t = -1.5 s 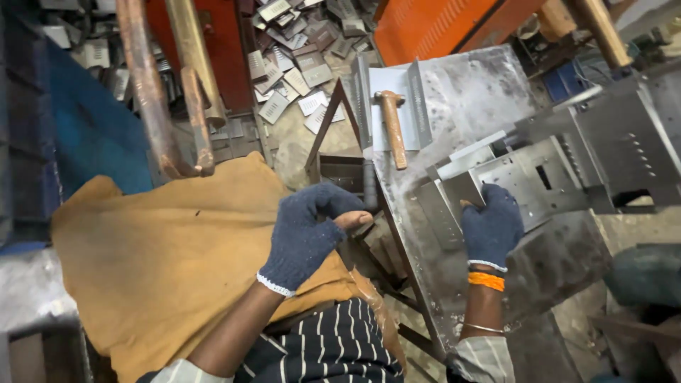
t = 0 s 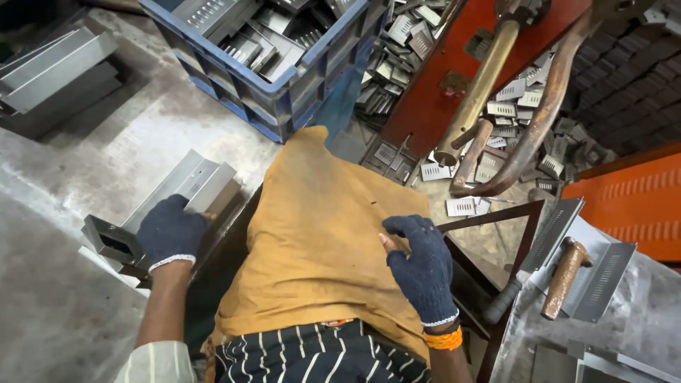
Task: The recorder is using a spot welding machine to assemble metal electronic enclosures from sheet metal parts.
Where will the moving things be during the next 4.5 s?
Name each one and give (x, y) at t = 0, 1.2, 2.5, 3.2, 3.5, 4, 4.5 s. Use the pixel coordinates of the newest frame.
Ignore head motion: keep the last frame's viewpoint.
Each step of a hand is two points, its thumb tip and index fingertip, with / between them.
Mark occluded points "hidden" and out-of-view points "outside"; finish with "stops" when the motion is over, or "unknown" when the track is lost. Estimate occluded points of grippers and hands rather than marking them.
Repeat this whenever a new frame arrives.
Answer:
folded sheet metal enclosure: (170, 207) (391, 213) (549, 142) (547, 195) (523, 214) (526, 213) (536, 191)
small louvered metal panel: hidden (305, 59) (328, 8) (373, 167) (401, 199) (430, 194) (447, 176)
left hand: (214, 215)/(188, 207) (308, 36)/(306, 32) (329, 71)/outside (384, 165)/(394, 185) (392, 175)/(405, 207) (428, 168)/(443, 191) (466, 220)/(440, 152)
right hand: (385, 237)/(391, 226) (411, 262)/(434, 243) (485, 233)/(525, 206) (544, 232)/(530, 207) (482, 248)/(488, 233) (496, 248)/(504, 231) (515, 234)/(511, 214)

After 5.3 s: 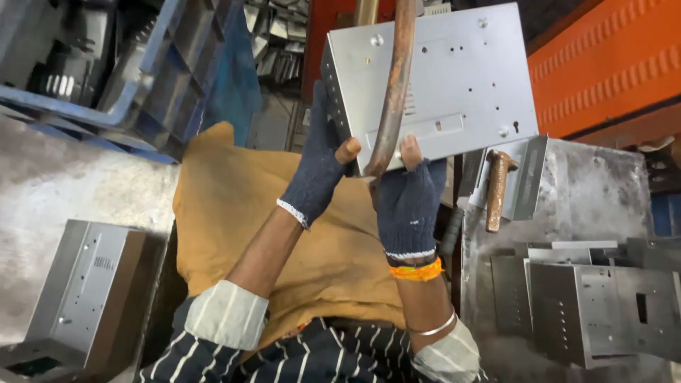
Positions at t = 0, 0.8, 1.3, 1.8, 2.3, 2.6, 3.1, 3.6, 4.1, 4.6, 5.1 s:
folded sheet metal enclosure: (431, 90) (428, 138) (434, 114) (430, 107) (408, 87) (405, 93) (372, 97) (366, 84) (413, 182) (447, 175) (443, 168)
small louvered metal panel: (335, 101) (374, 205) (383, 206) hidden hidden hidden hidden hidden (346, 164) stops
left hand: (361, 146)/(320, 82) (334, 165)/(356, 126) (337, 171)/(355, 151) (340, 181)/(354, 155) (372, 185)/(358, 151) (353, 186)/(330, 131) (298, 186)/(293, 134) (292, 166)/(274, 123) (360, 176)/(340, 115) (358, 198)/(349, 118) (317, 139)/(347, 113)
right hand: (409, 144)/(412, 127) (462, 168)/(456, 143) (451, 159)/(460, 130) (458, 144)/(459, 108) (454, 109)/(446, 83) (446, 121)/(436, 95) (409, 137)/(411, 104) (414, 131)/(413, 106) (400, 150)/(409, 171) (393, 157)/(416, 182) (396, 159)/(407, 168)

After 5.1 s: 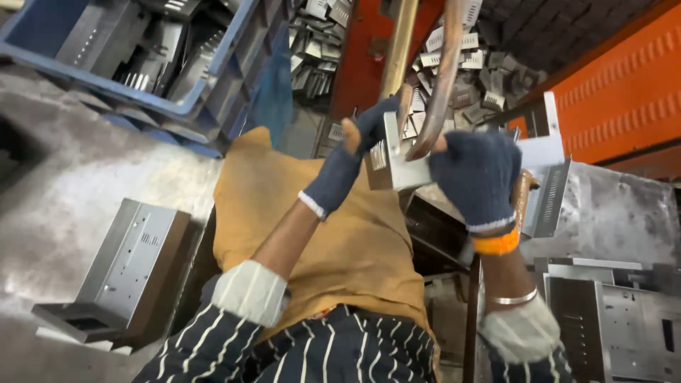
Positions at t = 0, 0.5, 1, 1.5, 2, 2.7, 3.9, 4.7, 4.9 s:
folded sheet metal enclosure: (473, 160) (325, 169) (342, 112) (353, 117) (436, 251) (632, 308) hidden hidden hidden
small louvered metal panel: (380, 156) (418, 179) (427, 151) (428, 154) (544, 284) hidden hidden hidden hidden
folded sheet metal enclosure: (128, 271) (128, 271) (128, 271) (128, 271) (128, 271) (128, 271) (298, 138) (554, 149) (545, 144)
small louvered metal panel: hidden hidden hidden hidden hidden hidden hidden (166, 38) (218, 56)
left hand: (359, 129)/(385, 109) (382, 161)/(352, 179) (398, 141)/(370, 140) (397, 134)/(381, 133) (519, 308)/(509, 286) (341, 237)/(373, 214) (151, 79)/(145, 73) (162, 27)/(136, 15) (180, 16)/(157, 12)
right hand: (432, 147)/(441, 157) (448, 187)/(453, 164) (404, 177)/(429, 126) (437, 146)/(440, 108) (557, 243)/(530, 248) (676, 338)/(680, 350) (309, 195)/(339, 190) (435, 270)/(443, 240) (459, 195)/(459, 171)

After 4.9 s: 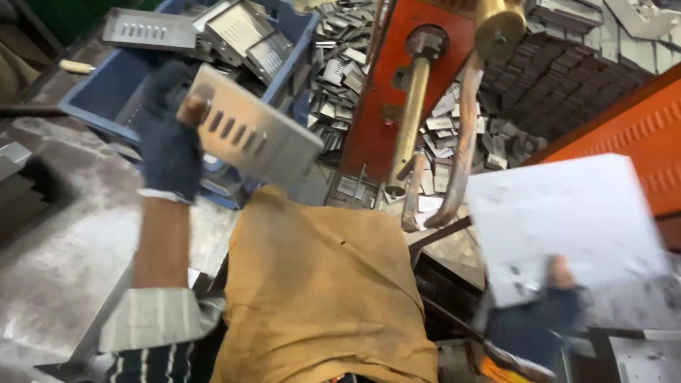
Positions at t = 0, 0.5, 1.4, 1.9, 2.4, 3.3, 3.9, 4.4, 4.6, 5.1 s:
folded sheet metal enclosure: (564, 229) (446, 239) (455, 227) (471, 179) (470, 182) (480, 202) (479, 196) (469, 179) (455, 178) (423, 169)
small louvered metal panel: (253, 128) (320, 194) (377, 245) (391, 178) (390, 188) (431, 268) (437, 272) hidden hidden hidden
left hand: (225, 96)/(204, 89) (331, 177)/(358, 202) (397, 287)/(362, 210) (411, 216)/(377, 166) (402, 220)/(376, 175) (398, 230)/(414, 209) (396, 239)/(411, 212) (424, 260)/(404, 209) (400, 254)/(388, 197) (350, 236)/(354, 188)
right hand: (479, 274)/(477, 246) (440, 286)/(438, 265) (454, 276)/(453, 250) (460, 221)/(460, 197) (462, 224)/(465, 201) (511, 228)/(493, 211) (515, 226)/(506, 201) (508, 197)/(493, 183) (496, 198)/(485, 180) (462, 198)/(457, 179)

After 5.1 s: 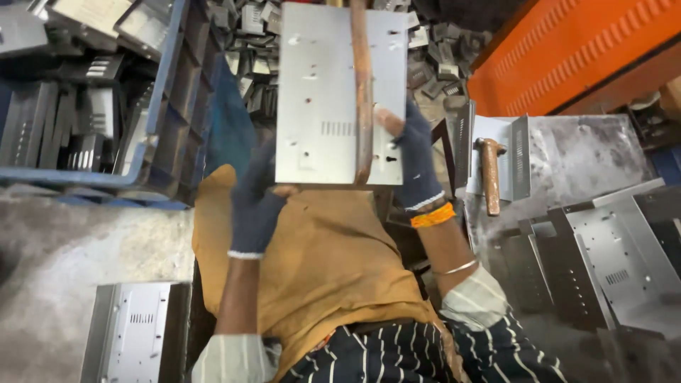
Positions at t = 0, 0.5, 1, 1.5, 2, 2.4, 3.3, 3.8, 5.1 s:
folded sheet metal enclosure: (342, 96) (345, 94) (386, 176) (430, 158) (430, 141) (326, 247) (285, 140) (296, 125) outside
small louvered metal panel: hidden (336, 182) (332, 161) (340, 162) (340, 165) (325, 238) (384, 156) (391, 145) (635, 257)
left hand: (294, 189)/(280, 139) (291, 178)/(281, 152) (340, 155)/(317, 123) (358, 188)/(333, 114) (342, 158)/(332, 109) (254, 224)/(275, 217) (344, 133)/(320, 143) (348, 126)/(329, 126) (517, 273)/(517, 264)
right hand: (389, 113)/(382, 95) (393, 116)/(381, 96) (384, 141)/(389, 144) (383, 163)/(402, 166) (383, 146)/(396, 151) (395, 203)/(388, 222) (370, 186)/(379, 123) (416, 142)/(397, 127) (624, 253)/(661, 255)

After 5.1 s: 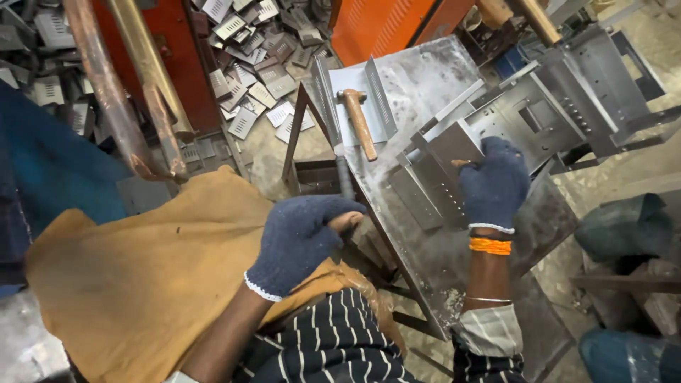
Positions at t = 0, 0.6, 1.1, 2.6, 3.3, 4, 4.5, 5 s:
folded sheet metal enclosure: (500, 149) (431, 168) stops
small louvered metal panel: (452, 160) (445, 174) stops
folded sheet metal enclosure: outside outside outside hidden (130, 161) (88, 177) (53, 98) (77, 103)
small louvered metal panel: hidden hidden hidden outside (128, 231) (140, 210) (102, 140) (114, 143)
left hand: (358, 217)/(358, 207) (38, 377)/(4, 379) outside outside (106, 242)/(145, 210) (150, 225)/(119, 183) (152, 165)/(78, 118) (165, 164)/(99, 111)
right hand: (457, 158)/(479, 149) (177, 343)/(152, 311) outside unknown

